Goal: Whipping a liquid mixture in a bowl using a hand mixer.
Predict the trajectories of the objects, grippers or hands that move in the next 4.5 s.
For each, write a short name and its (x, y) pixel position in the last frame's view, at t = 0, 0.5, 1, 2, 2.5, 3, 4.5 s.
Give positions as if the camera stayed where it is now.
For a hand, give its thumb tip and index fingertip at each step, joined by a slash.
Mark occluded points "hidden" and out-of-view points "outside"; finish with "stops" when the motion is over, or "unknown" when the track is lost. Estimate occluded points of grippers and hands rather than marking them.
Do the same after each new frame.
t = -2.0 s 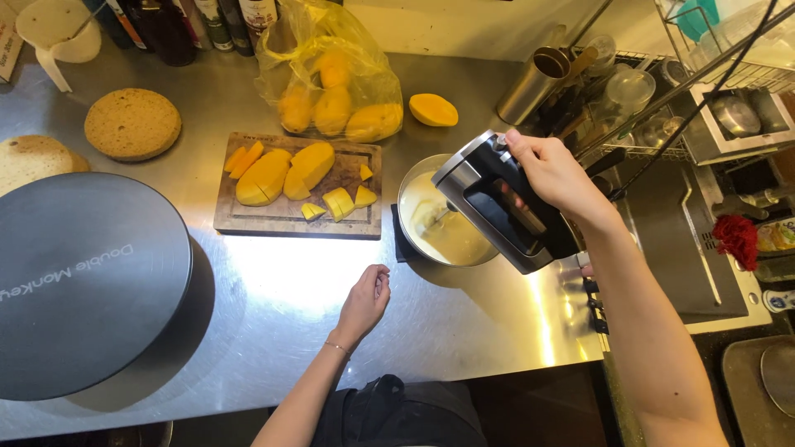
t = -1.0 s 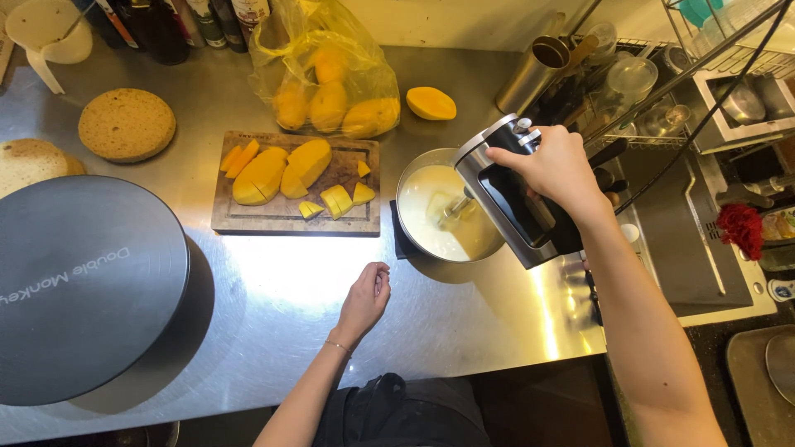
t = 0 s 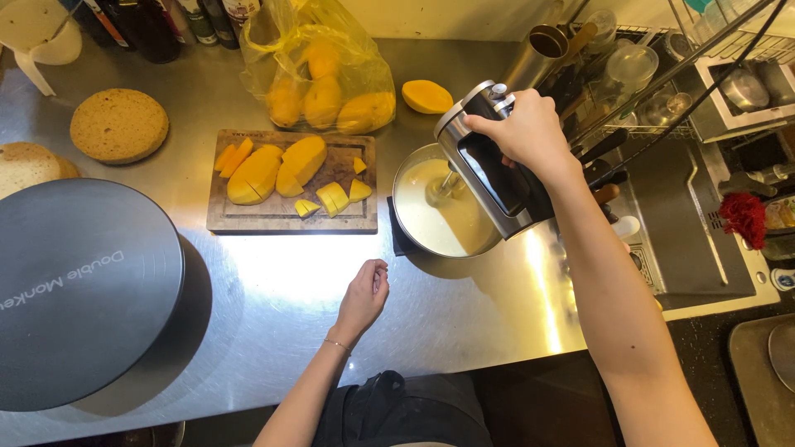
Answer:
black and silver hand mixer: (496, 161) (492, 163) (492, 172) (493, 192) (500, 199) (514, 190) (492, 166)
left hand: (385, 276)/(383, 267) (385, 276)/(384, 267) (385, 277)/(384, 268) (384, 278)/(383, 270) (384, 279)/(383, 269) (384, 278)/(383, 269) (431, 373)/(434, 321)
right hand: (468, 120)/(492, 133) (465, 121)/(489, 134) (462, 132)/(484, 141) (460, 153)/(486, 161) (466, 163)/(492, 171) (484, 153)/(507, 162) (469, 127)/(497, 144)

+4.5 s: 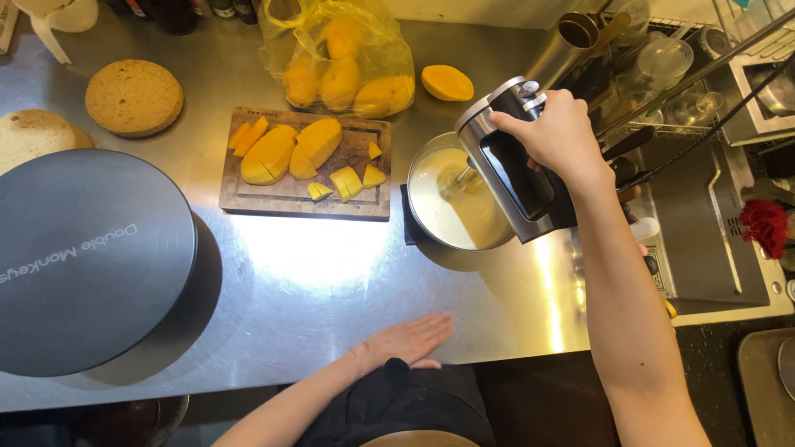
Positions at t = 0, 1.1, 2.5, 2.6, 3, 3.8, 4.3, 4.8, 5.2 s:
black and silver hand mixer: (515, 160) (505, 164) (511, 169) (508, 168) (506, 163) (530, 175) (513, 175) (522, 167) (529, 167)
left hand: (436, 365)/(441, 314) (437, 356)/(449, 324) (409, 310)/(417, 295) (409, 309)/(417, 295) unknown
right hand: (494, 118)/(522, 137) (481, 121)/(508, 137) (481, 127)/(507, 143) (477, 126)/(504, 139) (479, 123)/(506, 130) (505, 131)/(528, 137) (488, 130)/(516, 140) (525, 144)/(536, 152) (527, 142)/(550, 151)

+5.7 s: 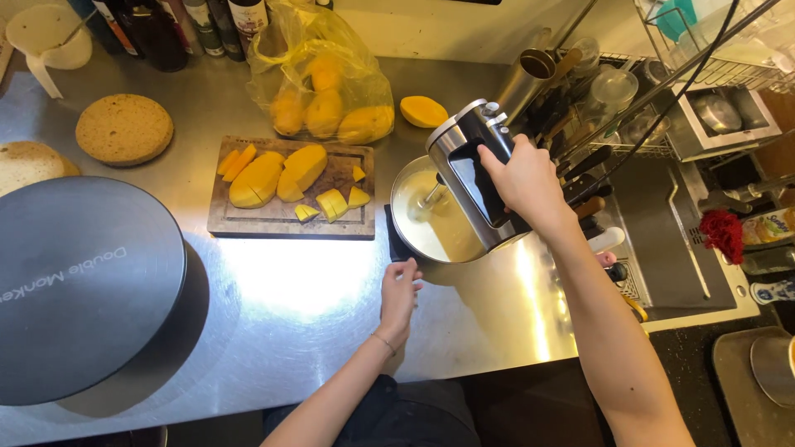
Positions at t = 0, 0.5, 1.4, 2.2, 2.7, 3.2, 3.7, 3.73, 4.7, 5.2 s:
black and silver hand mixer: (479, 175) (482, 186) (478, 177) (492, 192) (472, 168) (469, 173) (476, 170) (476, 171) (495, 193) (495, 191)
left hand: (420, 258)/(428, 265) (425, 255)/(400, 239) stops
right hand: (479, 147)/(510, 152) (482, 159)/(516, 159) (480, 152)/(512, 155) (491, 166)/(528, 162) (474, 141)/(506, 143) (470, 148)/(505, 146) (478, 144)/(512, 142) (479, 145)/(513, 143) (495, 169)/(533, 168) (492, 172)/(530, 172)

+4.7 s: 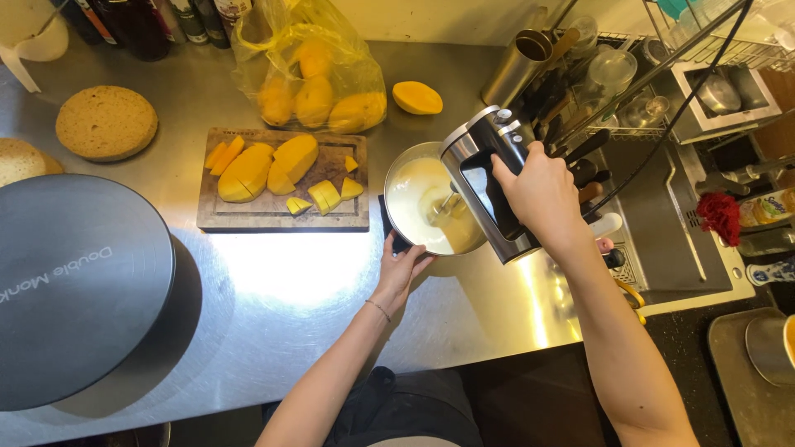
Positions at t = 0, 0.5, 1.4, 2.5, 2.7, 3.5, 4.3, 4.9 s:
black and silver hand mixer: (493, 184) (494, 182) (470, 163) (476, 160) (467, 163) (465, 167) (479, 188) (491, 199)
right hand: (493, 159)/(532, 157) (490, 162)/(529, 161) (473, 136)/(507, 134) (479, 128)/(505, 137) (469, 137)/(504, 138) (465, 141)/(502, 140) (478, 160)/(515, 163) (488, 176)/(530, 172)

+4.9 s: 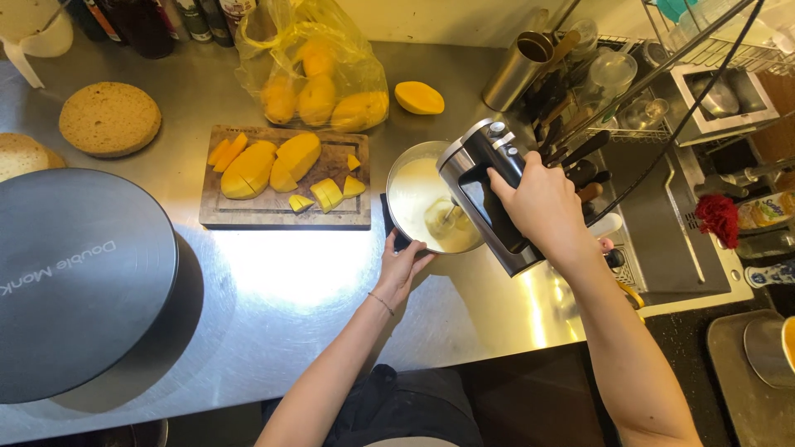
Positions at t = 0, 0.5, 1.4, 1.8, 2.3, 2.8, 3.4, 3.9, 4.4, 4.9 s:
black and silver hand mixer: (493, 196) (489, 174) (482, 174) (477, 170) (479, 166) (496, 174) (499, 188) (479, 171) (488, 169) (494, 185)
right hand: (491, 173)/(532, 169) (486, 157)/(524, 160) (488, 151)/(520, 152) (485, 156)/(519, 152) (483, 148)/(512, 151) (496, 156)/(531, 154) (498, 170)/(529, 161) (485, 148)/(517, 143) (490, 151)/(525, 147) (493, 167)/(526, 159)

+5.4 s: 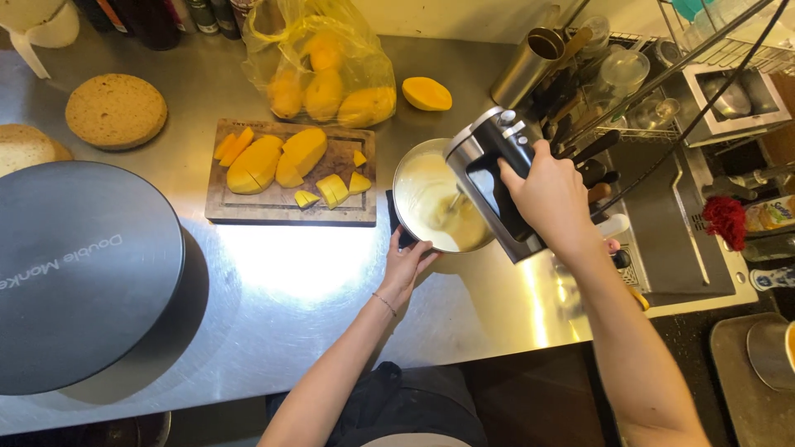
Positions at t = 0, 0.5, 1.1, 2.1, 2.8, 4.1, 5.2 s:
black and silver hand mixer: (499, 184) (490, 170) (500, 181) (497, 182) (488, 167) (515, 185) (506, 183)
left hand: (428, 243)/(404, 226) (429, 243)/(405, 225) (429, 242)/(405, 224) (512, 213)/(525, 212) (481, 269)/(485, 264) (390, 275)/(397, 269) (392, 181)/(388, 167)
right hand: (497, 168)/(529, 159) (496, 152)/(529, 151) (500, 160)/(531, 154) (496, 160)/(532, 159) (475, 134)/(499, 123) (485, 159)/(509, 141) (481, 152)/(500, 131)

